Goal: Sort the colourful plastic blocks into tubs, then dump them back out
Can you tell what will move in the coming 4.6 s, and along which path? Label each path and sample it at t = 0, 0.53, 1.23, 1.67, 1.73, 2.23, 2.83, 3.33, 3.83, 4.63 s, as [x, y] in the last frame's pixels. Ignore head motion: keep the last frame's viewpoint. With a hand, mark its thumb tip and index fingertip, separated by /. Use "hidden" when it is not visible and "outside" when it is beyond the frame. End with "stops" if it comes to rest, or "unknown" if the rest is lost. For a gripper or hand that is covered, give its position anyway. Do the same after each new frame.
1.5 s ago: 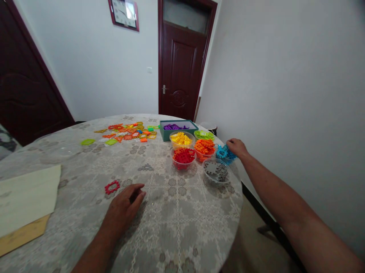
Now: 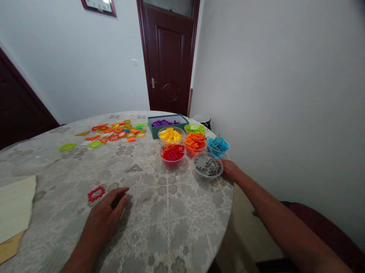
red square frame block: [96, 193] [96, 193] [96, 193] [96, 193] [96, 193] [104, 195] [100, 188] [100, 189] [109, 186] [105, 190]
left hand: [128, 196]/[128, 191] [128, 195]/[128, 190] [126, 195]/[129, 191] [81, 200]/[73, 191] [87, 200]/[76, 190] [104, 200]/[96, 188] [103, 192]/[89, 182] [105, 193]/[92, 182] [111, 192]/[99, 180] [107, 196]/[97, 184]
right hand: [216, 169]/[212, 166] [224, 149]/[224, 148] [210, 145]/[210, 145] [144, 185]/[137, 178] [142, 179]/[137, 170] [140, 175]/[134, 169] [134, 174]/[131, 171] [135, 174]/[128, 168] [132, 172]/[126, 165] [134, 175]/[127, 172]

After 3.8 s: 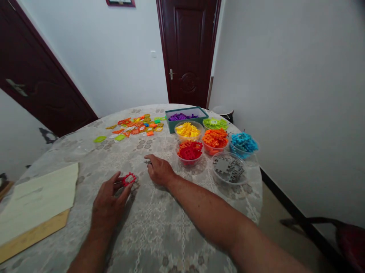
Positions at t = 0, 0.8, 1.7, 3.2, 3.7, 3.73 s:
grey triangle block: [148, 162] [149, 168] [148, 169] [145, 167] [219, 150] [224, 148]
right hand: [149, 167]/[144, 159] [151, 169]/[145, 166] [149, 171]/[144, 168] [147, 174]/[143, 168] [216, 154]/[214, 151] [223, 151]/[221, 147]

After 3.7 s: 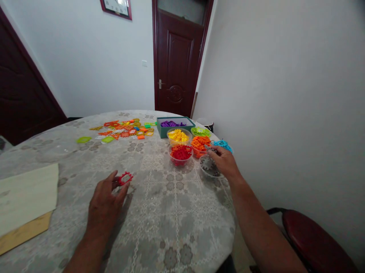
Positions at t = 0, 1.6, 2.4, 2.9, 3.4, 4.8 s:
red square frame block: [125, 179] [158, 182] hidden hidden hidden hidden
clear tub for red blocks: [181, 155] [181, 155] [179, 156] [177, 158] [164, 162] [105, 188]
pile of red plastic blocks: [181, 153] [181, 153] [181, 153] [182, 155] [172, 157] [124, 187]
left hand: [129, 184]/[120, 171] [147, 192]/[147, 179] [141, 191]/[145, 185] [144, 192]/[148, 186] [128, 185]/[130, 177] unknown
right hand: [209, 152]/[207, 150] [162, 180]/[161, 175] [176, 165]/[174, 163] [179, 165]/[178, 163] [171, 169]/[168, 169] [140, 172]/[143, 173]

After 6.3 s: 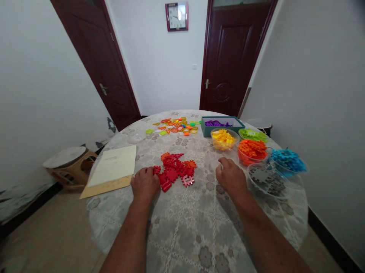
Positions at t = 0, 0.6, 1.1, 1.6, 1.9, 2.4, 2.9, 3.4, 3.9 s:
pile of red plastic blocks: [174, 171] [166, 172] [166, 170] [166, 168] [163, 170] [165, 171] [165, 172] stops
left hand: [154, 174]/[153, 170] [178, 171]/[177, 164] [181, 168]/[182, 159] [180, 164]/[175, 156] [187, 171]/[187, 162] [168, 193]/[171, 182] [162, 191]/[165, 180] [164, 188]/[165, 178] [164, 197]/[165, 186]
right hand: [221, 166]/[219, 160] [198, 176]/[194, 176] [199, 177]/[194, 177] [196, 179]/[193, 180] [197, 179]/[194, 180] [189, 189]/[185, 185] [186, 194]/[182, 182] [184, 192]/[181, 180] [184, 184]/[180, 177]

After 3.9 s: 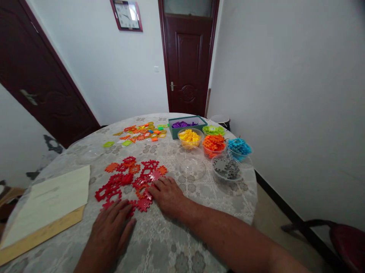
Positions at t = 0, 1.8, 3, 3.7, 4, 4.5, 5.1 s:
clear tub for grey blocks: [226, 168] [210, 180] [151, 159] [180, 150] [179, 153] stops
pile of red plastic blocks: [131, 183] [131, 183] [131, 183] [141, 192] [139, 192] [136, 194] [136, 194]
pile of grey plastic blocks: [226, 168] [208, 180] [126, 190] [141, 172] [138, 175] [136, 173] [136, 172]
left hand: [132, 221]/[131, 207] [120, 220]/[121, 218] [113, 215]/[115, 200] [133, 181]/[130, 171] [128, 190]/[123, 177] [142, 187]/[143, 180] [135, 192]/[136, 185]
right hand: [154, 197]/[149, 190] [219, 203]/[217, 194] [162, 166]/[162, 166] [190, 163]/[187, 163] [191, 163]/[188, 164] [191, 165]/[187, 165] [194, 162]/[191, 159]

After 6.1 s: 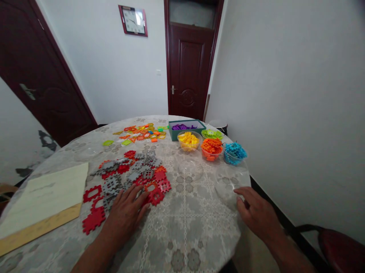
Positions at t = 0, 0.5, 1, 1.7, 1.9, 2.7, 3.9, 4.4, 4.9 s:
clear tub for blue blocks: [234, 154] [234, 154] [234, 154] [198, 155] [145, 178] [142, 157] [179, 157] [180, 156] [183, 154]
pile of blue plastic blocks: [234, 152] [234, 152] [234, 152] [198, 153] [144, 177] [123, 179] [147, 162] [143, 164] [149, 162]
left hand: [145, 204]/[149, 194] [146, 199]/[150, 189] [139, 199]/[141, 192] [105, 195]/[108, 187] [101, 197]/[107, 188] [109, 196]/[111, 188] [155, 176]/[148, 165] [139, 199]/[135, 184] [153, 183]/[149, 169]
right hand: [238, 198]/[234, 193] [248, 160]/[245, 157] [241, 161]/[240, 160] [209, 172]/[211, 164] [157, 181]/[161, 181] [152, 163]/[153, 166] [190, 167]/[187, 167] [188, 168]/[186, 167] [194, 167]/[191, 165]

